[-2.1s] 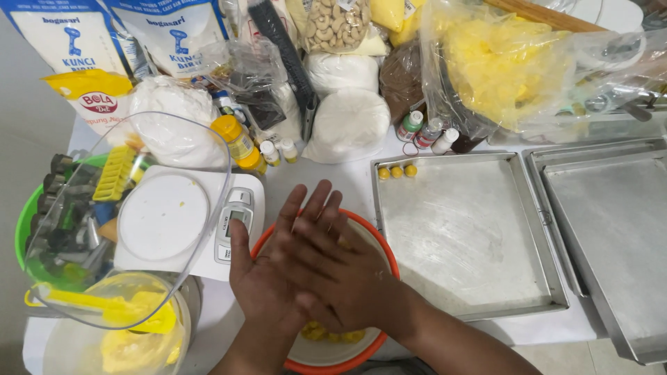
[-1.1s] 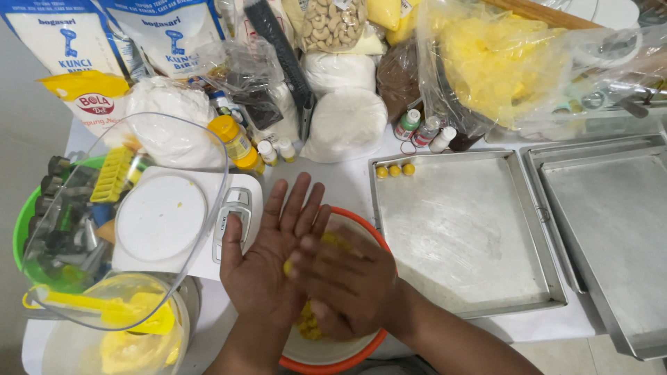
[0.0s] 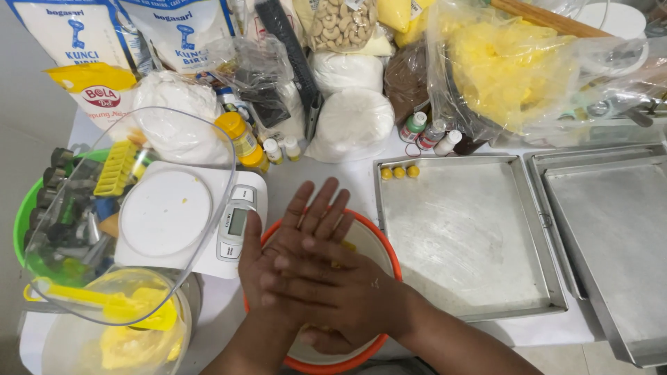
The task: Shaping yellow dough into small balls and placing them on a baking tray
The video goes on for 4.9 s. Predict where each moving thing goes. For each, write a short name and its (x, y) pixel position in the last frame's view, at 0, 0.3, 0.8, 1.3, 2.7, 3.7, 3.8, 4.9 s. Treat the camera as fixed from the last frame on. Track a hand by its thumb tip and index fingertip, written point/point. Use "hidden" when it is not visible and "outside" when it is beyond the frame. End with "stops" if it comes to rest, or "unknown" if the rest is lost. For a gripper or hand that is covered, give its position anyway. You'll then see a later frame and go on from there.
left hand: (252, 210)/(309, 182) (222, 215)/(274, 181) (254, 209)/(311, 186) (300, 220)/(339, 203) (252, 210)/(304, 186) (236, 212)/(296, 179) (244, 213)/(310, 184) (232, 210)/(290, 176)
right hand: (301, 332)/(262, 301) (322, 298)/(292, 260) (303, 329)/(266, 292) (314, 285)/(298, 226) (329, 307)/(293, 274) (310, 341)/(270, 307) (304, 317)/(273, 280) (313, 333)/(277, 301)

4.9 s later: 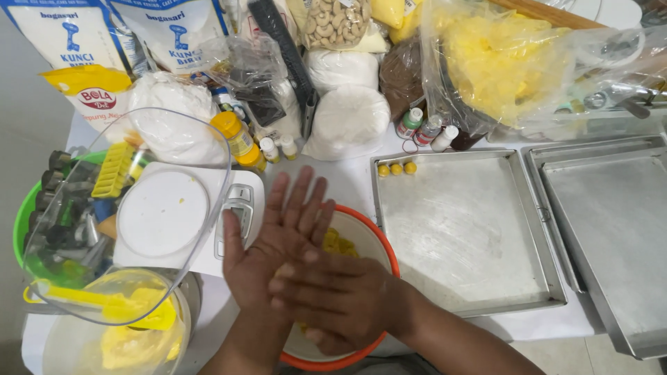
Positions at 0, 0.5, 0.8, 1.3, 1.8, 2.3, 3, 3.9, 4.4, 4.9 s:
small yellow dough ball: hidden hidden (291, 253) (308, 257) (431, 174) (429, 167) (423, 166) stops
left hand: (227, 211)/(284, 176) (250, 211)/(316, 182) (222, 213)/(286, 174) (237, 216)/(309, 184) (209, 234)/(271, 197) (229, 227)/(285, 204) (231, 226)/(283, 207) (221, 227)/(272, 204) (227, 227)/(270, 211) (229, 227)/(272, 210)
right hand: (310, 332)/(273, 301) (307, 333)/(265, 304) (317, 280)/(293, 247) (308, 264)/(306, 240) (434, 177)/(433, 164) (433, 173)/(432, 156) (426, 169)/(430, 156) (307, 284)/(310, 262) (318, 276)/(308, 264) (323, 276)/(318, 265)

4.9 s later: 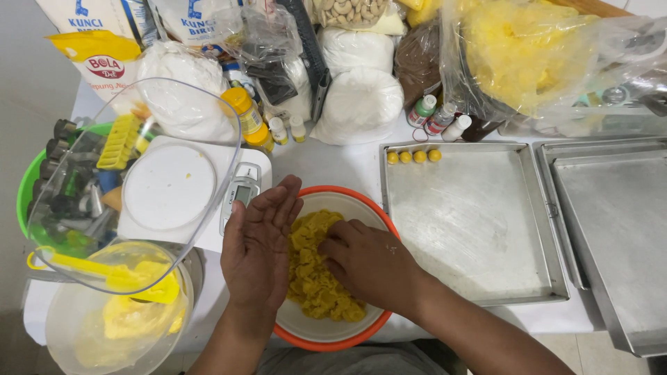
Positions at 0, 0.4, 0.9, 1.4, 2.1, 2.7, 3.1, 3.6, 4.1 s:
small yellow dough ball: hidden hidden hidden (314, 246) (322, 234) (318, 226) (310, 229) (318, 231) (320, 229)
left hand: (237, 205)/(281, 191) (239, 204)/(284, 191) (240, 204)/(287, 193) (279, 209)/(316, 197) (318, 230)/(322, 218) (315, 238)/(314, 210) (320, 237)/(317, 220) (325, 238)/(324, 225) (317, 233)/(318, 219)
right hand: (327, 261)/(323, 250) (335, 263)/(318, 250) (335, 267)/(327, 252) (319, 251)/(317, 236) (327, 242)/(322, 224) (334, 234)/(328, 221) (317, 251)/(316, 222) (332, 236)/(327, 224) (332, 238)/(329, 218)

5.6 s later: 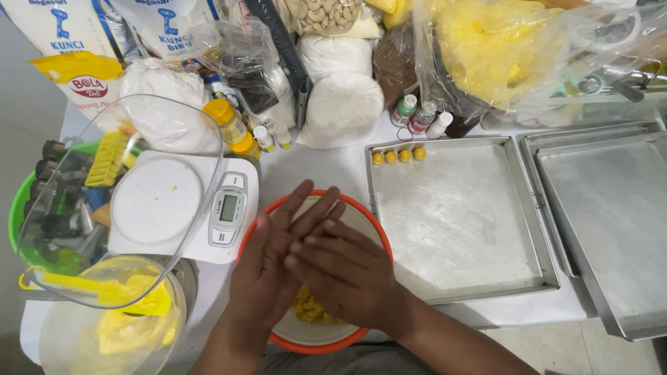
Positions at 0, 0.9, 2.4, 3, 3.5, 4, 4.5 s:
small yellow dough ball: hidden hidden (268, 235) (258, 244) (277, 242) (277, 244) (284, 241)
left hand: (264, 213)/(312, 185) (226, 200)/(243, 213) (250, 201)/(262, 212) (247, 203)/(268, 247) (311, 229)/(319, 218) (314, 234)/(312, 235) (293, 227)/(296, 239)
right hand: (308, 277)/(288, 262) (302, 258)/(300, 241) (301, 258)/(303, 248) (310, 245)/(310, 228) (321, 238)/(322, 223) (319, 237)/(321, 225) (326, 239)/(318, 217)

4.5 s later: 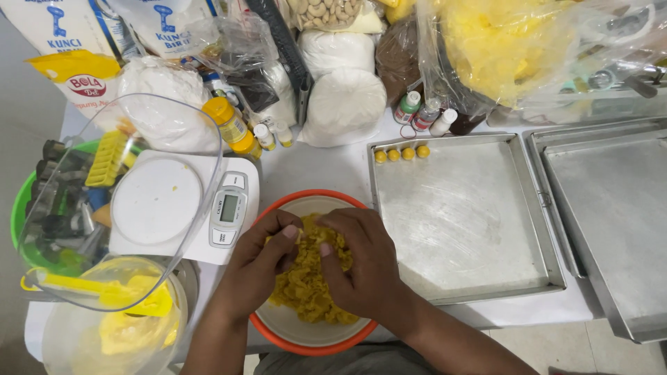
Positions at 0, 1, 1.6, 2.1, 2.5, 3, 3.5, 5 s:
small yellow dough ball: (284, 243) (301, 237) hidden hidden hidden hidden hidden (286, 250)
left hand: (293, 229)/(296, 240) (284, 219)/(322, 199) (273, 225)/(312, 187) (249, 215)/(312, 180) (254, 214)/(323, 185) (207, 227)/(272, 173) (230, 225)/(313, 186) (216, 213)/(285, 174)
right hand: (326, 242)/(318, 219) (314, 246)/(305, 226) (317, 264)/(299, 257) (298, 295)/(281, 248) (293, 308)/(274, 260) (300, 286)/(283, 250) (300, 294)/(281, 251) (298, 289)/(277, 253)

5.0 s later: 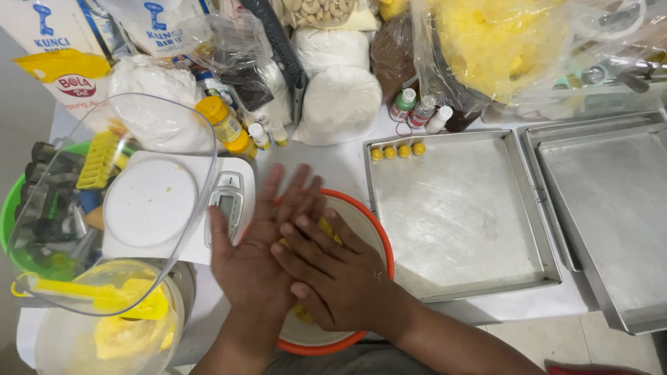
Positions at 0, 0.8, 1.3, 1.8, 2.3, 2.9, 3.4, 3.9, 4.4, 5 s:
small yellow dough ball: (283, 244) hidden hidden hidden hidden (269, 257) hidden hidden hidden hidden
left hand: (212, 208)/(281, 168) (221, 206)/(293, 175) (270, 214)/(340, 198) (238, 209)/(308, 183) (211, 212)/(274, 178) (209, 217)/(259, 185) (263, 223)/(344, 197) (241, 222)/(318, 179) (242, 224)/(318, 175) (254, 249)/(329, 189)
right hand: (296, 283)/(275, 247) (281, 321)/(255, 275) (292, 294)/(278, 246) (294, 285)/(274, 243) (294, 288)/(273, 250) (290, 317)/(259, 285) outside/(189, 344) outside outside/(180, 362) outside/(164, 332)

